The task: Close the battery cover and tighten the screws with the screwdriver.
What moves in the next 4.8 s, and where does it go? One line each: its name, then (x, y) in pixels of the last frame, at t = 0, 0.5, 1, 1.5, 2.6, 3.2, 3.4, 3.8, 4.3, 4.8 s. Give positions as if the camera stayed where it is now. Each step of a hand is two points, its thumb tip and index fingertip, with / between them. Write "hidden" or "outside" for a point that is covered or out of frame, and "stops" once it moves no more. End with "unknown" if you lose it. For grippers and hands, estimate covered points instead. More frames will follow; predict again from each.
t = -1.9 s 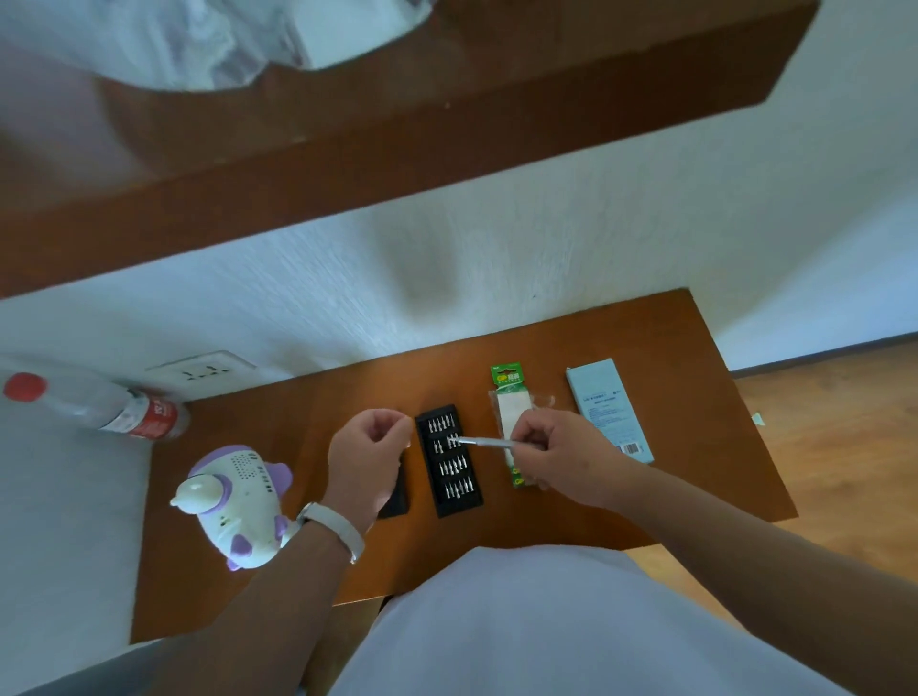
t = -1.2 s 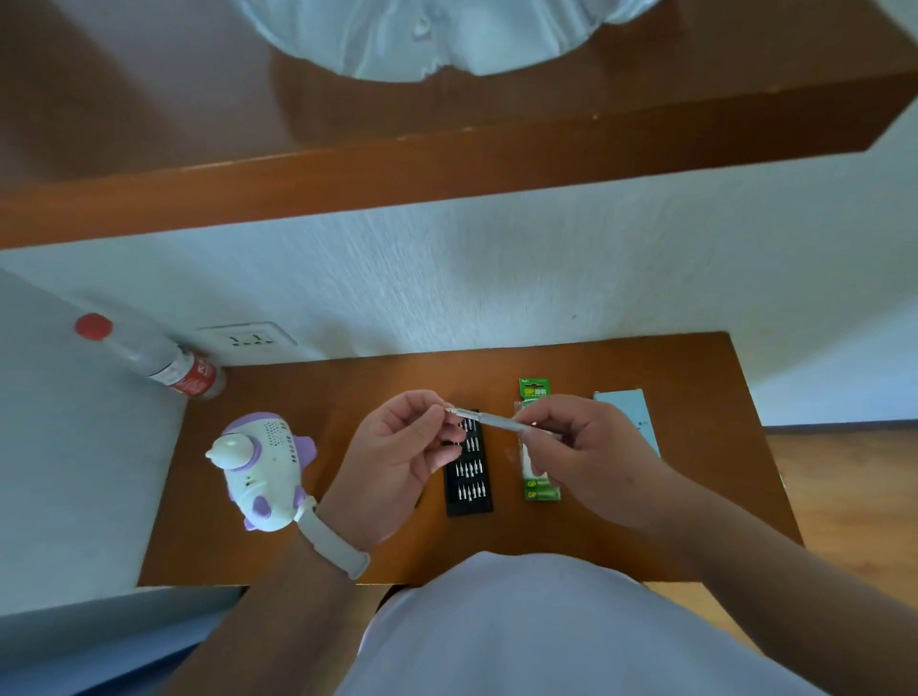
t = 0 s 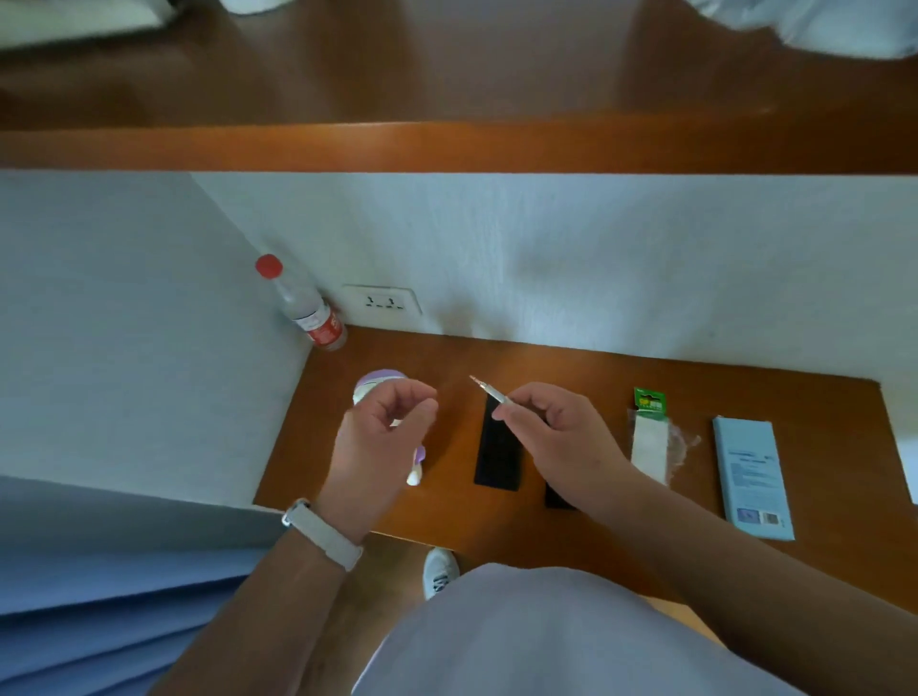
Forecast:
silver screwdriver: (501, 399) (424, 386) (399, 381) (403, 387) (409, 351) (400, 359) (407, 355) (404, 355) (415, 361) (429, 357)
white and purple toy: (384, 402) (384, 402) (390, 424) (392, 425) (327, 344) (322, 330) (317, 325) (316, 322) (337, 334) (345, 338)
small screwdriver bit: (475, 380) (403, 371) (379, 360) (384, 358) (384, 337) (347, 344) (353, 339) (355, 340) (372, 351) (381, 355)
left hand: (431, 401)/(437, 392) (354, 418)/(344, 419) (385, 427)/(387, 412) (391, 427)/(395, 406) (323, 351)/(307, 304) (328, 342)/(277, 291) (329, 335)/(264, 283) (341, 341)/(258, 277) (361, 359)/(294, 289) (363, 358)/(302, 292)
right hand: (499, 402)/(491, 421) (422, 389)/(408, 404) (395, 378)/(386, 390) (397, 383)/(389, 395) (414, 348)/(404, 377) (371, 353)/(396, 372) (384, 351)/(405, 373) (380, 346)/(412, 374) (400, 376)/(426, 373) (411, 351)/(442, 384)

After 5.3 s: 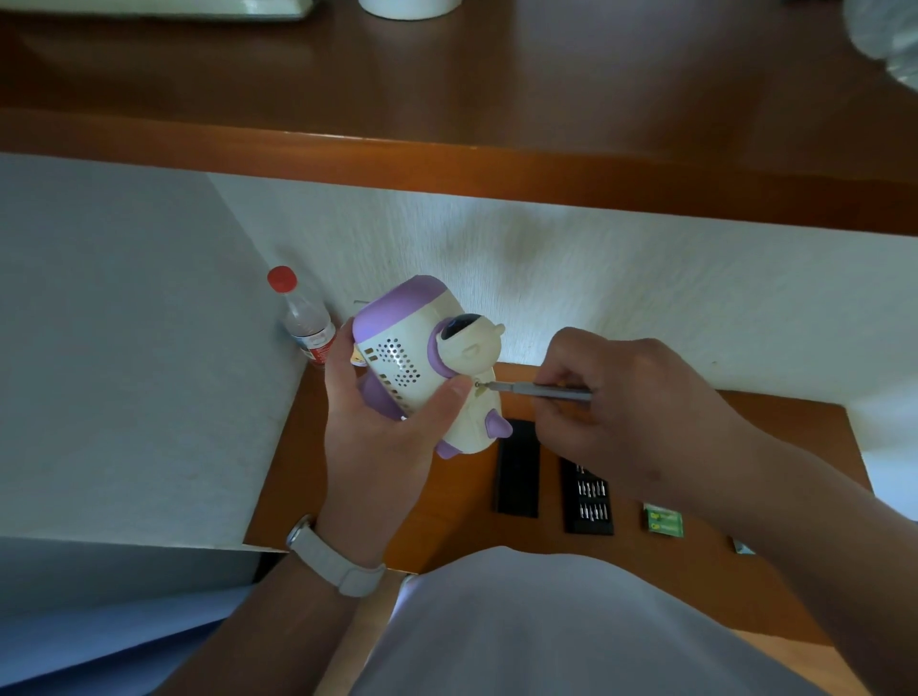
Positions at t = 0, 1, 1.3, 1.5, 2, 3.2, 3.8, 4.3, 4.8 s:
silver screwdriver: (542, 390) (543, 398) (544, 402) (543, 408) (539, 412) (537, 390) (541, 386) (545, 397) (546, 404)
white and purple toy: (427, 364) (432, 382) (436, 394) (439, 396) (438, 399) (437, 379) (441, 375) (444, 384) (442, 387)
small screwdriver bit: (483, 385) (485, 398) (488, 408) (489, 411) (486, 415) (486, 395) (492, 387) (494, 399) (492, 408)
left hand: (460, 381)/(373, 315) (459, 400)/(382, 332) (461, 409)/(389, 340) (462, 410)/(392, 345) (463, 415)/(394, 349) (461, 383)/(390, 329) (472, 374)/(396, 324) (468, 394)/(402, 327) (466, 402)/(403, 330)
right hand: (537, 401)/(544, 401) (537, 412)/(533, 397) (529, 411)/(535, 411) (533, 421)/(539, 406) (532, 431)/(528, 405) (530, 396)/(533, 394) (538, 397)/(537, 385) (538, 409)/(542, 394) (535, 409)/(546, 410)

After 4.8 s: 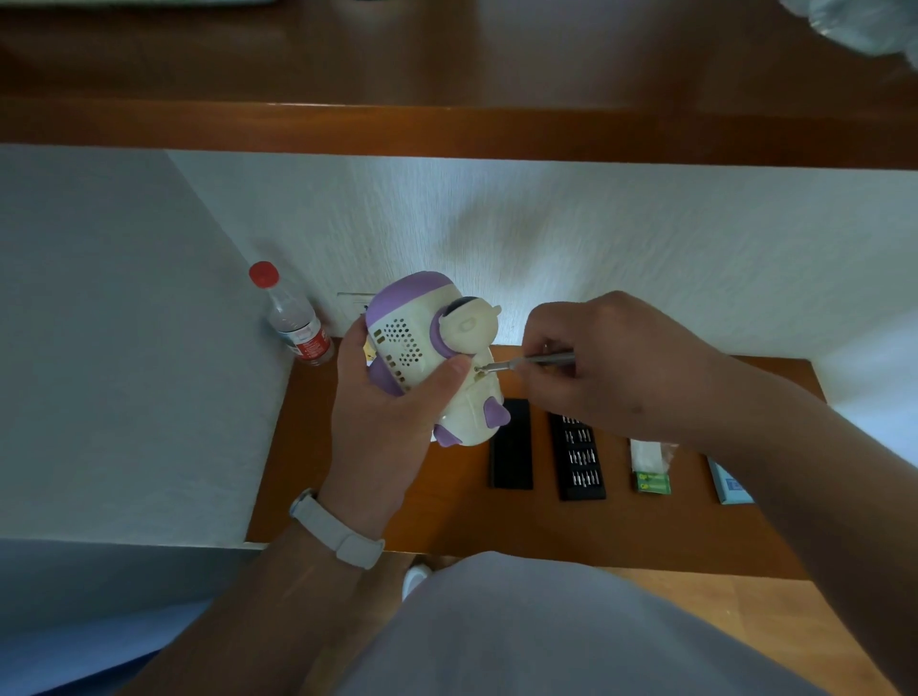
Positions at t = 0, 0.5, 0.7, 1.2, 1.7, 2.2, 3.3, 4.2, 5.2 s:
silver screwdriver: (532, 360) (530, 371) (531, 377) (532, 371) (547, 380) (540, 381) (527, 380) (536, 397) (502, 422)
white and purple toy: (433, 357) (433, 365) (435, 368) (435, 366) (456, 375) (451, 373) (442, 371) (459, 391) (444, 428)
small screwdriver bit: (482, 369) (484, 380) (484, 385) (483, 379) (502, 389) (495, 387) (482, 382) (499, 403) (479, 407)
left hand: (457, 368)/(391, 308) (463, 370)/(390, 315) (462, 379)/(391, 315) (461, 374)/(391, 313) (480, 392)/(416, 326) (472, 388)/(412, 323) (459, 385)/(405, 325) (477, 404)/(424, 346) (448, 429)/(432, 398)
right hand: (522, 365)/(533, 367) (517, 371)/(537, 373) (526, 387)/(530, 374) (528, 380)/(539, 378) (538, 386)/(551, 385) (533, 385)/(545, 383) (523, 384)/(526, 377) (532, 400)/(547, 401) (512, 420)/(500, 439)

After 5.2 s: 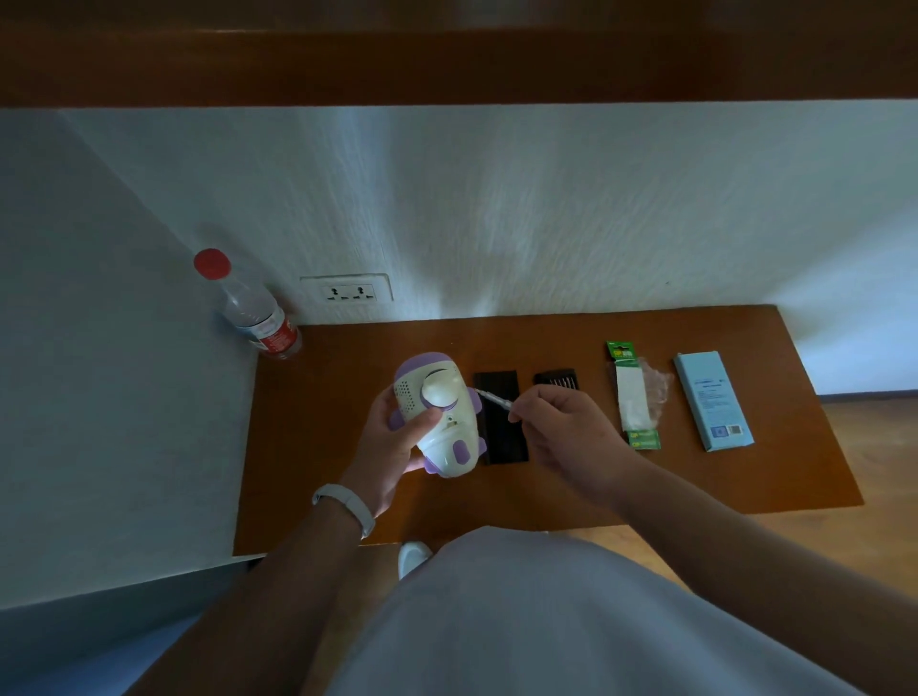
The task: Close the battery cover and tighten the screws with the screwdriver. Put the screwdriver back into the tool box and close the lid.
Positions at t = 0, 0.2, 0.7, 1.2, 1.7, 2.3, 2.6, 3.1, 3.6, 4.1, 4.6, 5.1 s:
silver screwdriver: (503, 403) (502, 408) (498, 411) (493, 398) (511, 383) (572, 371) (596, 394) (620, 400) (587, 414) (553, 422) stops
black screwdriver bit tray: (556, 380) (556, 380) (556, 380) (556, 380) (556, 380) (556, 380) (556, 380) (556, 380) (556, 380) (556, 380) (556, 380) (574, 412)
small screwdriver bit: (478, 390) (475, 393) (474, 396) (472, 383) (477, 349) (543, 323) (596, 343) (630, 353) (620, 358) (578, 399) (568, 398) hidden
left hand: (443, 414)/(419, 382) (442, 414)/(419, 382) (426, 410)/(410, 387) (394, 405)/(377, 393) (475, 370)/(492, 361) (559, 341)/(571, 341) (596, 361)/(602, 366) (633, 370)/(627, 375) (589, 406)/(591, 406) (551, 414)/(550, 413) (550, 408)/(544, 415) (545, 413)/(538, 409)
right hand: (512, 400)/(505, 422) (513, 406)/(504, 428) (510, 411)/(502, 430) (506, 404)/(500, 417) (505, 382)/(503, 395) (581, 381)/(580, 399) (622, 349)/(614, 354) (626, 350)/(627, 357) (621, 354)/(618, 357) (581, 393)/(580, 397) (566, 398)/(567, 402) (561, 401)/(568, 381)

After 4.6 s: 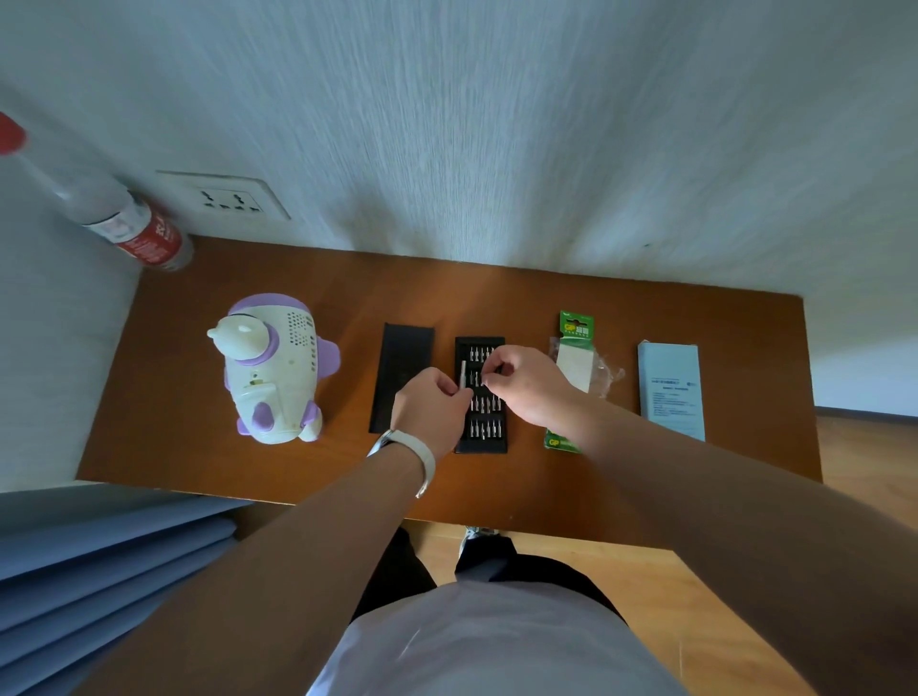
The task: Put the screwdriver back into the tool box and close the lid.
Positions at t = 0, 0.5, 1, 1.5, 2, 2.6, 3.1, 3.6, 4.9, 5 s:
silver screwdriver: (462, 385) (463, 393) (464, 394) (464, 384) (426, 384) (235, 331) (131, 326) (129, 320) (454, 288) (455, 292)
black screwdriver bit tray: (482, 395) (480, 393) (483, 394) (483, 393) (443, 392) (179, 322) outside outside (510, 290) (501, 286)
black tool box lid: (402, 370) (402, 370) (402, 370) (402, 370) (402, 370) (400, 371) (387, 370) (397, 397) (678, 388) (677, 403)
left hand: (463, 382)/(454, 388) (458, 386)/(451, 380) (459, 389)/(451, 375) (469, 385)/(454, 377) (435, 375)/(433, 368) (245, 318)/(255, 308) (136, 312)/(159, 300) (128, 302)/(170, 293) (469, 263)/(473, 250) (468, 265)/(465, 251)
right hand: (486, 373)/(482, 378) (482, 375)/(500, 352) (484, 376)/(499, 349) (485, 381)/(497, 360) (460, 368)/(465, 357) (393, 389)/(434, 376) (377, 389)/(413, 369) (398, 406)/(412, 364) (628, 444)/(629, 331) (620, 467)/(622, 347)

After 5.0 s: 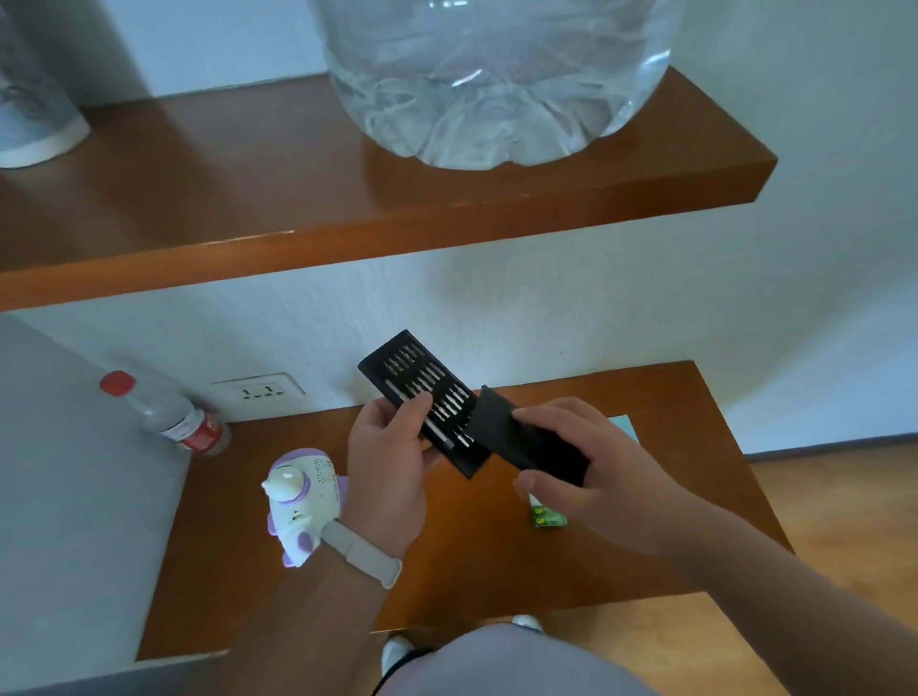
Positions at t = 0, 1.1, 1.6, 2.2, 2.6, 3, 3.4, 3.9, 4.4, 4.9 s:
silver screwdriver: (419, 413) (409, 423) (442, 429) (470, 445) (473, 459) (450, 462) (442, 470) hidden hidden hidden
black screwdriver bit tray: (427, 402) (409, 402) (434, 406) (469, 421) (468, 437) (437, 440) (426, 446) (415, 455) hidden hidden
black tool box lid: (528, 438) (567, 455) (573, 448) (586, 442) (585, 443) (578, 424) (559, 421) (527, 451) (491, 456) (510, 437)
left hand: (422, 396)/(420, 389) (406, 401)/(395, 394) (447, 412)/(430, 387) (495, 430)/(476, 399) (454, 432)/(426, 400) (429, 434)/(411, 405) (420, 440)/(403, 415) (451, 452)/(426, 429) (447, 440)/(434, 413) (502, 447)/(485, 420)
right hand: (522, 485)/(509, 419) (546, 490)/(528, 423) (546, 482)/(527, 417) (554, 477)/(529, 420) (554, 482)/(529, 425) (560, 432)/(545, 379) (555, 411)/(563, 367) (523, 442)/(534, 400) (502, 444)/(515, 407) (525, 446)/(542, 424)

